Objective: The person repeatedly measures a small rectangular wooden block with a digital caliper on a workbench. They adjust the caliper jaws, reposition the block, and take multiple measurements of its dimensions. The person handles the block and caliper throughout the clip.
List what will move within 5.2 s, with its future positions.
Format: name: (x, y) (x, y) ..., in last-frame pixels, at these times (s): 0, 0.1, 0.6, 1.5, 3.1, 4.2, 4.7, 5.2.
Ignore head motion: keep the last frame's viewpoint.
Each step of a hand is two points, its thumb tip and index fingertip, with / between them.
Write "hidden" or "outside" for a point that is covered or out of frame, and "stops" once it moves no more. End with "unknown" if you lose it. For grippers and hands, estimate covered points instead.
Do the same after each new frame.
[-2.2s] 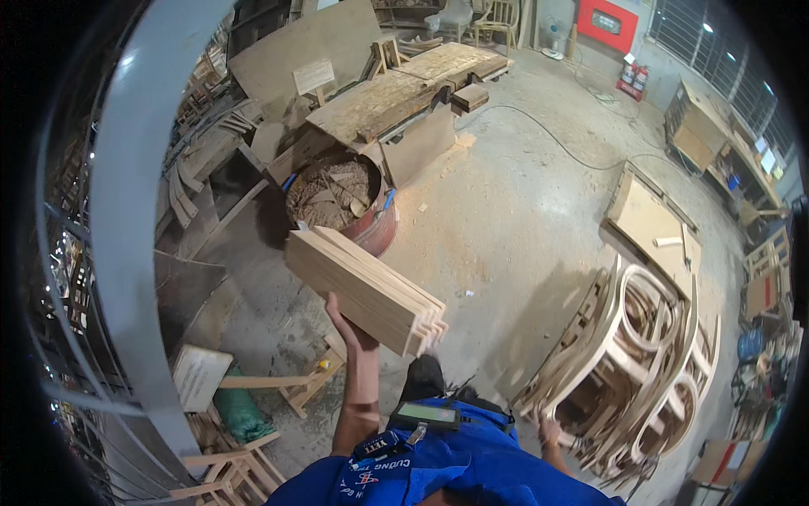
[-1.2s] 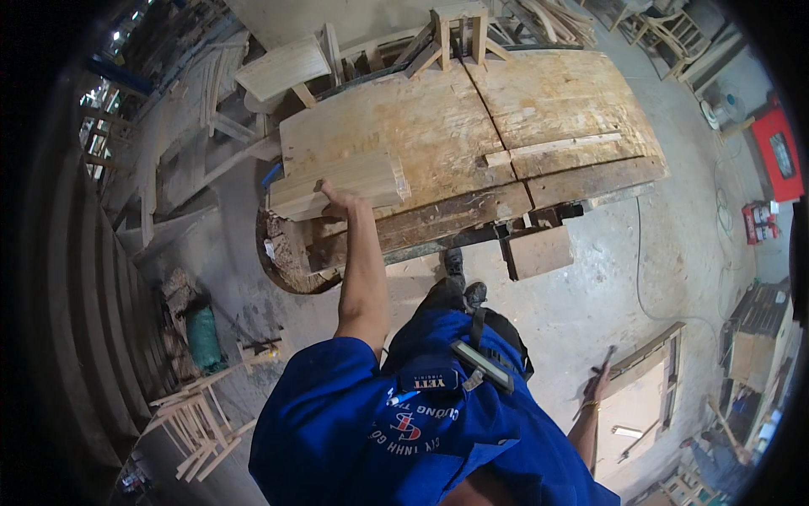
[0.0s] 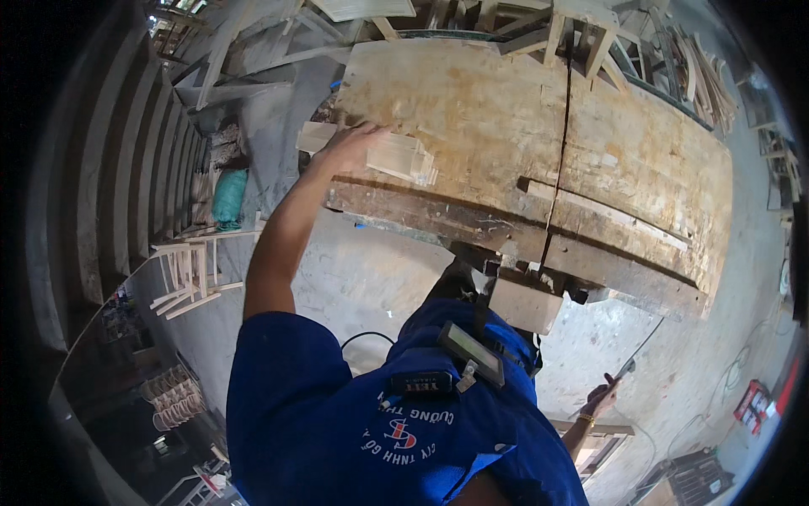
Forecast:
metal caliper: (611, 386) (615, 381) (644, 332) (642, 200) (645, 259) (615, 260) stops
rectangular wooden block with tenon: (369, 147) (364, 144) (408, 111) (627, 195) (493, 139) (488, 157) stops
left hand: (363, 165)/(387, 120) (360, 164)/(390, 122) (443, 151)/(492, 112) (528, 205)/(533, 199) (498, 164)/(530, 140) (519, 186)/(541, 156) stops
right hand: (616, 376)/(600, 373) (626, 371)/(611, 365) (655, 321)/(639, 308) (639, 215)/(641, 182) (635, 258)/(624, 247) (600, 260)/(591, 252) stops

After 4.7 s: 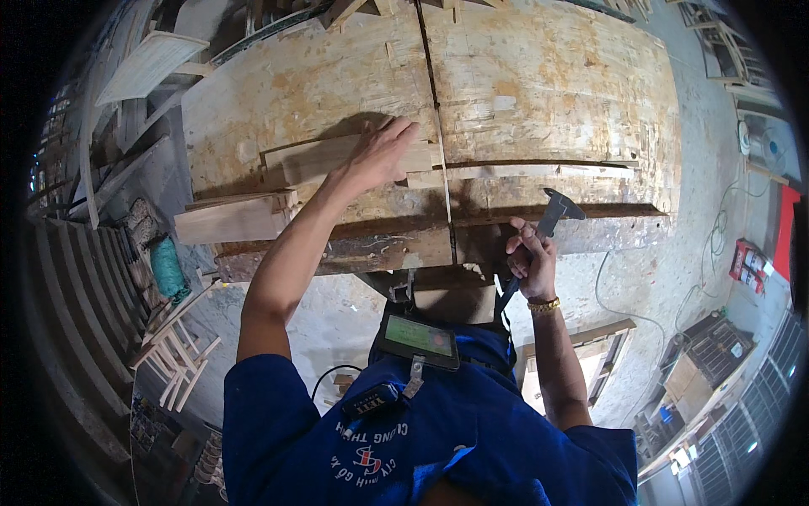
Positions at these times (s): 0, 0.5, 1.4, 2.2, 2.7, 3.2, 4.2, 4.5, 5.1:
metal caliper: (538, 237) (536, 233) (595, 113) stops
left hand: (400, 174)/(414, 126) (399, 172)/(415, 123) (392, 165)/(408, 123) (394, 167)/(412, 120) (397, 163)/(415, 117) stops
right hand: (526, 228)/(512, 221) (522, 225)/(508, 218) (583, 173)/(582, 157) unknown

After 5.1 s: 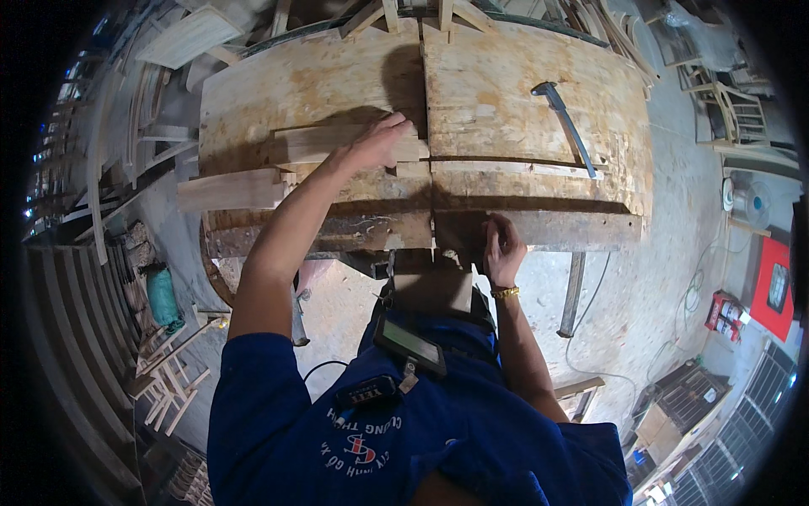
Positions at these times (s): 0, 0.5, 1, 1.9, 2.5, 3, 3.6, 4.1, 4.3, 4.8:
metal caliper: (566, 123) (566, 123) (566, 123) (571, 315) (594, 341) (599, 350) (586, 315) (555, 238) (548, 235) (508, 226)
rectangular wooden block with tenon: (350, 143) (345, 142) (351, 142) (323, 233) (376, 342) (405, 359) (375, 288) (333, 135) (354, 146) (348, 152)
left hand: (391, 160)/(411, 125) (389, 154)/(406, 120) (389, 160)/(404, 126) (381, 282)/(492, 205) (434, 357)/(546, 271) (443, 363)/(560, 277) (424, 307)/(519, 228) (373, 161)/(394, 114) (389, 165)/(407, 121) (386, 172)/(407, 119)
right hand: (494, 223)/(492, 215) (489, 219)/(487, 212) (545, 154)/(556, 140) (561, 323)/(581, 291) (594, 345)/(611, 320) (592, 357)/(614, 329) (588, 331)/(597, 293) (548, 253)/(553, 245) (539, 244)/(543, 240) (499, 234)/(504, 230)

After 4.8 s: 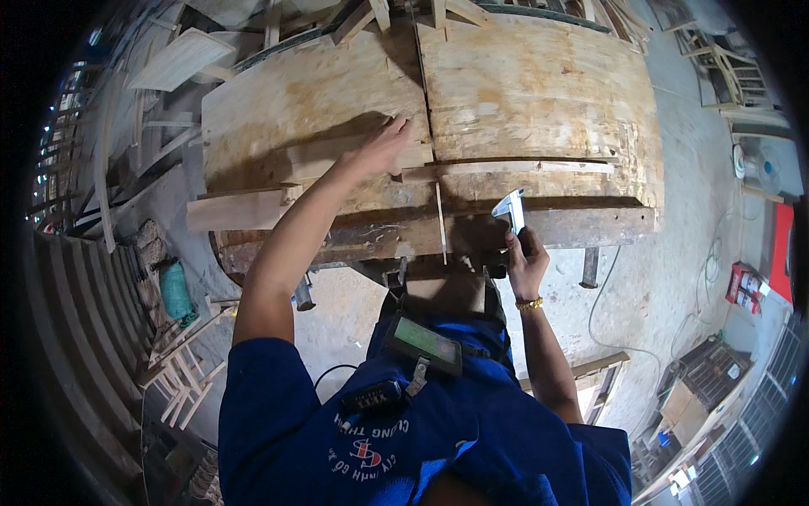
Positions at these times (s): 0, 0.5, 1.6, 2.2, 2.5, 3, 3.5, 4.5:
metal caliper: (516, 225) (502, 224) (505, 222) (501, 221) (501, 221) (502, 221) (506, 217) (504, 214)
left hand: (391, 174)/(409, 118) (392, 170)/(409, 121) (391, 168)/(412, 120) (394, 168)/(409, 125) (393, 165)/(408, 123) (396, 165)/(411, 123) (405, 157)/(409, 118) (401, 143)/(409, 115)

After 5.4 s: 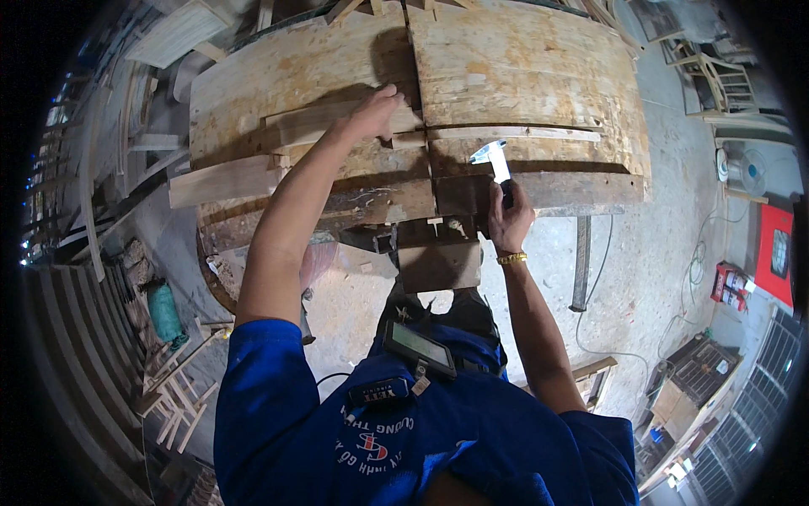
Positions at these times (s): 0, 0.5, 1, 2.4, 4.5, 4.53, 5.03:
metal caliper: (502, 176) (500, 177) (508, 184) (638, 273) (493, 191) stops
rectangular wooden block with tenon: (343, 123) (344, 121) (356, 116) (469, 197) (343, 128) stops
left hand: (396, 120)/(401, 94) (388, 136)/(402, 99) (392, 142)/(415, 90) (467, 259)/(629, 156) (385, 143)/(397, 102) stops
right hand: (497, 184)/(501, 186) (493, 185)/(501, 186) (500, 176)/(509, 173) (630, 296)/(657, 255) (485, 199)/(498, 178) stops

